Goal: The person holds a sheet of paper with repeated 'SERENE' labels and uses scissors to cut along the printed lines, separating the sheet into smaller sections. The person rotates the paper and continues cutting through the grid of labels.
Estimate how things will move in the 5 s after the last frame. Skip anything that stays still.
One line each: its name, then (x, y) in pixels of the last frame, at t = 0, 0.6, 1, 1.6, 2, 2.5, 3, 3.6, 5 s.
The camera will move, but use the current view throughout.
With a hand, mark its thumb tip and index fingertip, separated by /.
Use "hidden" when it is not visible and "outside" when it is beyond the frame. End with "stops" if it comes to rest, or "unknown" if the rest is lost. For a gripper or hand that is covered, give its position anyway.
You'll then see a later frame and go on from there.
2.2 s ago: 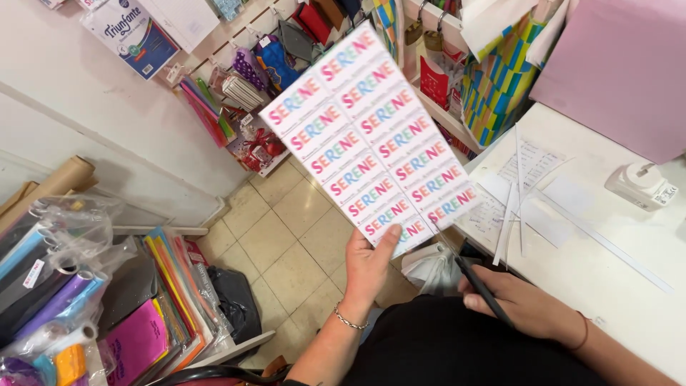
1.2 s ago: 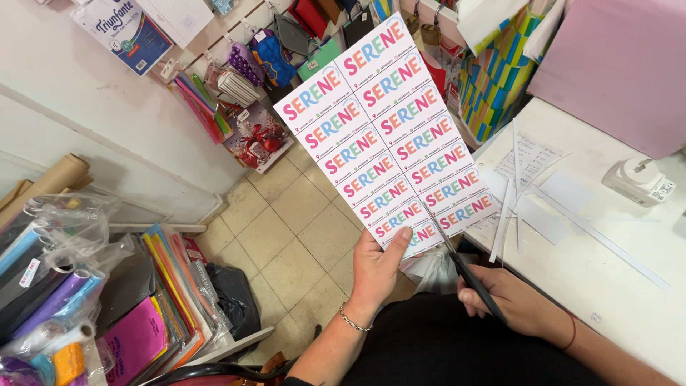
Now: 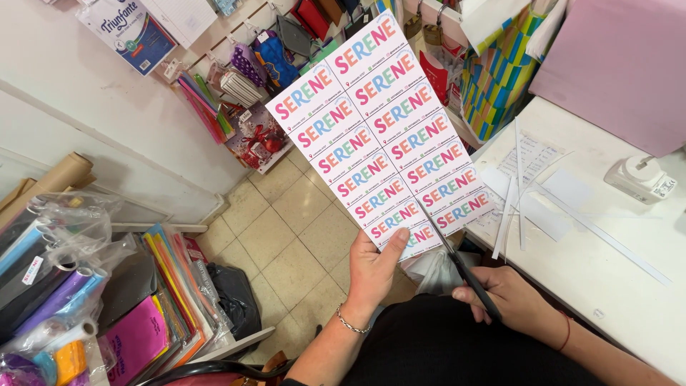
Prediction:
sheet of SERENE labels: (381, 142) (388, 165) (408, 174) (401, 178) (401, 177) (404, 176) (402, 174) (403, 175) (390, 187)
left hand: (403, 235)/(397, 220) (389, 224)/(385, 208) (402, 232)/(399, 221) (396, 230)/(387, 211) (398, 230)/(393, 214) (402, 231)/(400, 219) (402, 229)/(401, 216) (403, 229)/(403, 217) (375, 224)/(371, 214)
right hand: (454, 292)/(472, 304) (451, 297)/(464, 307) (453, 297)/(465, 316) (448, 292)/(458, 307) (448, 290)/(455, 305) (448, 286)/(462, 303) (446, 284)/(463, 302) (446, 285)/(466, 301) (473, 306)/(476, 311)

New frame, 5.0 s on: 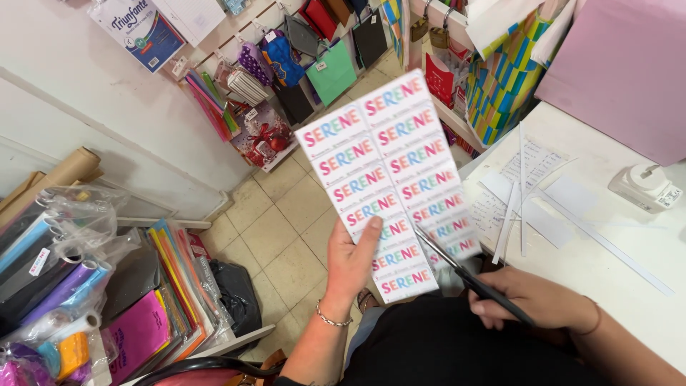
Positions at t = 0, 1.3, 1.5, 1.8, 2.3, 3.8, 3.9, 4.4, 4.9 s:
sheet of SERENE labels: (392, 188) (428, 196) (427, 196) (428, 196) (421, 203) (438, 221) (436, 221) (420, 219) (339, 232)
black-handled scissors: (465, 274) (462, 259) (462, 257) (462, 259) (459, 262) (454, 238) (450, 232) (438, 229) (385, 228)
left hand: (377, 224)/(373, 214) (414, 235)/(409, 221) (414, 235)/(408, 218) (414, 236)/(408, 219) (399, 232)/(396, 223) (415, 228)/(417, 246) (412, 228)/(414, 245) (396, 226)/(395, 229) (274, 229)/(283, 209)
right hand: (473, 308)/(476, 313) (449, 277)/(431, 263) (450, 274)/(431, 266) (449, 274)/(433, 268) (449, 283)/(440, 283) (437, 258)/(433, 262) (436, 257)/(431, 262) (424, 247)/(424, 256) (412, 238)/(418, 233)

